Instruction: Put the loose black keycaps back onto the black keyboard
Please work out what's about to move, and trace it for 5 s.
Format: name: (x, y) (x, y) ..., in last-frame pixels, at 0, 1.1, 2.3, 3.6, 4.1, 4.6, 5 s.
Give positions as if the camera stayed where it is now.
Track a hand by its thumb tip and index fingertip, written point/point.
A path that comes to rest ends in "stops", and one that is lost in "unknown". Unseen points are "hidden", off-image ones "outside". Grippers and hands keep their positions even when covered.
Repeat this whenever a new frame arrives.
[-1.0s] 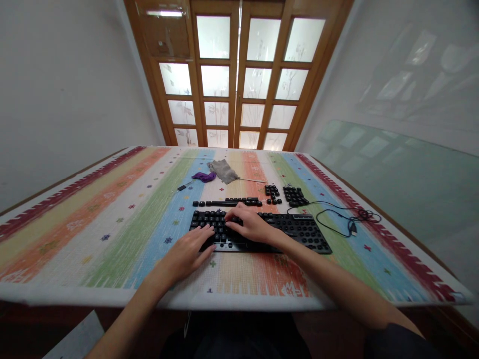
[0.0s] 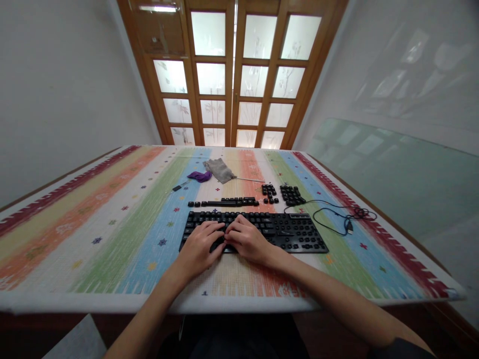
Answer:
small black keycap: (223, 199) (223, 199) (230, 214) (230, 240) hidden hidden hidden
left hand: (222, 242)/(227, 237) (232, 256)/(230, 227) (233, 264)/(230, 228) (228, 250)/(233, 233) (225, 246)/(234, 233) (232, 250)/(236, 231) (236, 254)/(236, 232)
right hand: (225, 239)/(226, 244) (227, 201)/(225, 203) (233, 217)/(232, 217) (232, 242)/(232, 245) (231, 247)/(231, 248) (236, 242)/(234, 247) (235, 204)/(231, 205)

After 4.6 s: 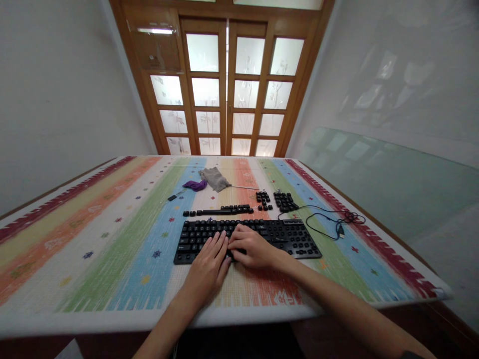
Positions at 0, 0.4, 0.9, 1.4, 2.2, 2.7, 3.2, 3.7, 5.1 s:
small black keycap: (222, 207) (222, 207) (222, 207) (220, 206) (233, 248) (233, 248) (233, 246) hidden hidden
left hand: (228, 259)/(231, 239) (232, 263)/(231, 240) (232, 266)/(231, 242) (231, 265)/(229, 243) (223, 265)/(225, 248) (232, 270)/(236, 257) (233, 269)/(237, 254) (234, 270)/(237, 265) (243, 271)/(239, 242)
right hand: (231, 251)/(229, 256) (229, 212)/(226, 213) (223, 207)/(220, 210) (222, 207)/(219, 208) (234, 248)/(233, 250) (235, 249)/(232, 252) (236, 248)/(233, 251) (236, 255)/(232, 257) (228, 208)/(226, 209)

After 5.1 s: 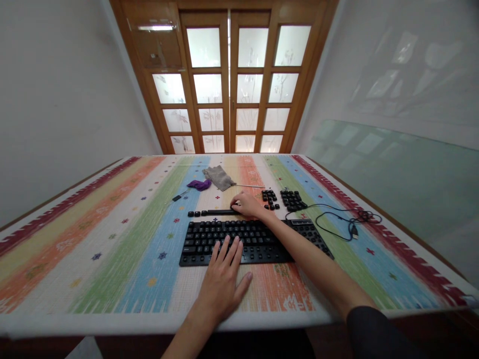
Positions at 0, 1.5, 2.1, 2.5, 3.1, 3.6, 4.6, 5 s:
small black keycap: (232, 204) (244, 249) (242, 248) hidden hidden hidden hidden hidden
small black keycap: (237, 207) (237, 207) (237, 207) (237, 207) (236, 205) (235, 201) (253, 250) (254, 249)
right hand: (234, 207)/(231, 208) (248, 251)/(246, 252) (247, 252)/(250, 259) (247, 256)/(247, 258) (238, 206)/(235, 205) (237, 204)/(233, 199) (257, 252)/(251, 252) (257, 254)/(252, 250)

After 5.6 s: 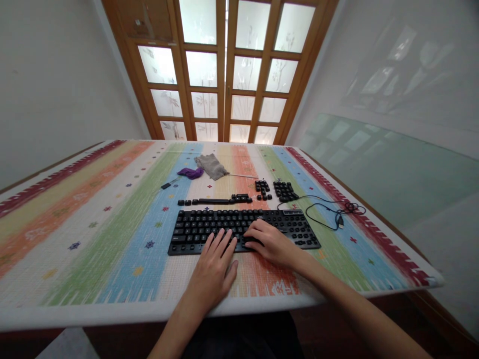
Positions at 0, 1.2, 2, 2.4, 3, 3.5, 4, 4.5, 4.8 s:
small black keycap: (234, 196) (234, 196) (234, 196) (234, 196) (234, 196) (234, 195) (232, 193) (245, 206) (254, 228)
left hand: (233, 260)/(239, 240) (233, 260)/(239, 240) (236, 260)/(244, 239) (235, 259)/(242, 243) (246, 241)/(244, 240) (246, 238)/(244, 239) (244, 238)/(246, 234) (242, 238)/(244, 227) (242, 238)/(246, 232)
right hand: (246, 243)/(244, 241) (243, 238)/(241, 237) (240, 244)/(239, 245) (250, 224)/(249, 230) (250, 205)/(251, 210) (235, 194)/(234, 196) (233, 195)/(232, 195) (246, 206)/(245, 206) (256, 229)/(254, 229)

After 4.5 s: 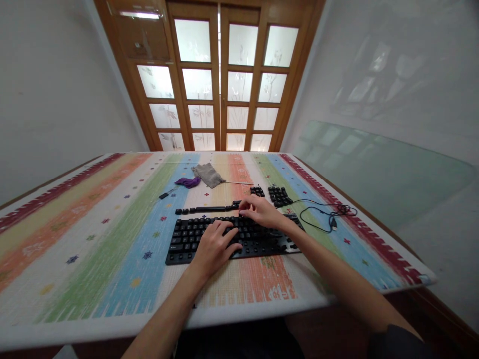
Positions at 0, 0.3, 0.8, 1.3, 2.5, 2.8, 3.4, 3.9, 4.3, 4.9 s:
small black keycap: (239, 212) (249, 234) (245, 239) (245, 240) hidden hidden hidden hidden hidden hidden
long black shift keycap: (238, 203) (238, 203) (238, 203) (238, 203) (238, 203) (238, 203) (237, 203) (240, 202) (256, 239) (257, 241)
left hand: (239, 244)/(240, 233) (238, 245)/(242, 238) (239, 245)/(244, 245) (241, 246)/(246, 247) (247, 245)/(246, 246) (246, 245)/(244, 242) (241, 246)/(237, 238) (241, 249)/(241, 240) (249, 257)/(251, 238) (250, 253)/(256, 241)
right hand: (241, 212)/(241, 213) (251, 234)/(250, 235) (248, 242)/(243, 243) (250, 242)/(245, 246) (252, 224)/(248, 225) (247, 203)/(241, 203) (245, 202)/(241, 203) (247, 204)/(245, 202) (267, 239)/(263, 242) (265, 240)/(258, 242)

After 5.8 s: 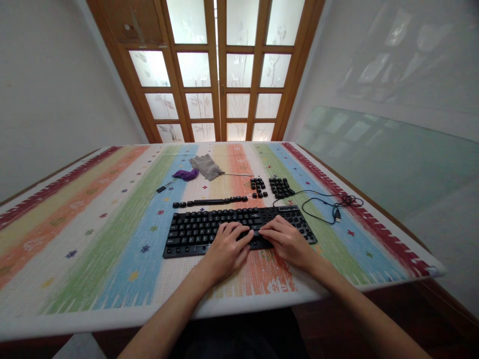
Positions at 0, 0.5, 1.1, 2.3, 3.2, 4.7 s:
small black keycap: (176, 204) (176, 204) (176, 204) (176, 204) (176, 205) (167, 250)
left hand: (247, 246)/(257, 235) (249, 249)/(257, 237) (250, 252)/(257, 237) (222, 271)/(229, 270) (173, 208)/(176, 207) (162, 255)/(169, 250)
right hand: (267, 234)/(256, 237) (267, 239)/(259, 241) (261, 247)/(257, 242) (230, 232)/(219, 218) (221, 238)/(210, 223) (222, 238)/(211, 223)

